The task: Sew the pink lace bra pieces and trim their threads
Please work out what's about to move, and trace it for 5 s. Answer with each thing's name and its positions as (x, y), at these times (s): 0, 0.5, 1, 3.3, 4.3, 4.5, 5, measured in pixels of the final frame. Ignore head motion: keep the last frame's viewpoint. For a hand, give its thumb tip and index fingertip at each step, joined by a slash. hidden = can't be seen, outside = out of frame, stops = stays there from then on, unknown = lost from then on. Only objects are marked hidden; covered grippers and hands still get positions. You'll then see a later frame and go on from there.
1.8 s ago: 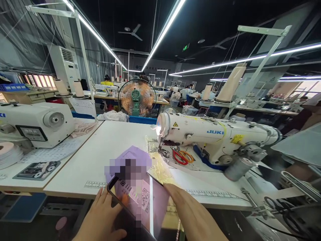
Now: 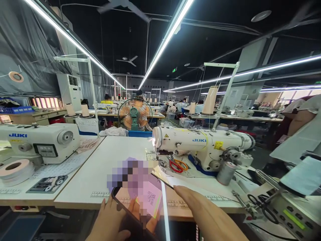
smartphone with lit screen: hidden hidden (139, 192) (130, 181) (145, 188) stops
left hand: (127, 231)/(128, 203) (128, 228)/(128, 204) (122, 234)/(130, 201) unknown

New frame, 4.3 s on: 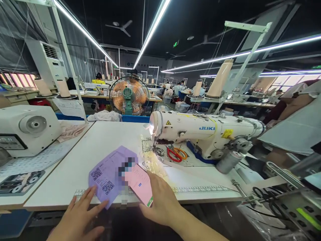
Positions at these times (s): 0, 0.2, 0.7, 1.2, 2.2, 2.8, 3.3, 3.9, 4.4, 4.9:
left hand: (95, 221)/(107, 201) (96, 217)/(105, 198) (96, 206)/(99, 189) (94, 206)/(99, 190) (96, 200)/(99, 189) (98, 197)/(100, 188) stops
right hand: (144, 207)/(145, 173) (137, 213)/(143, 175) (132, 181)/(131, 168) (148, 174)/(142, 167) (158, 181)/(151, 174) (158, 187)/(150, 178) (157, 214)/(148, 202) (169, 198)/(154, 197) unknown

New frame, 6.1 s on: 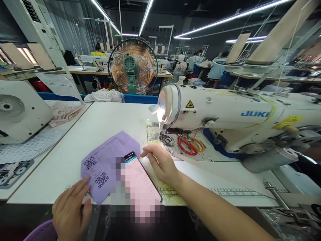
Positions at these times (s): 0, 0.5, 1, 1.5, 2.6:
right hand: (150, 153)/(142, 152) (143, 159)/(137, 155) (143, 165)/(143, 160) (147, 174)/(141, 160) (148, 174)/(141, 160)

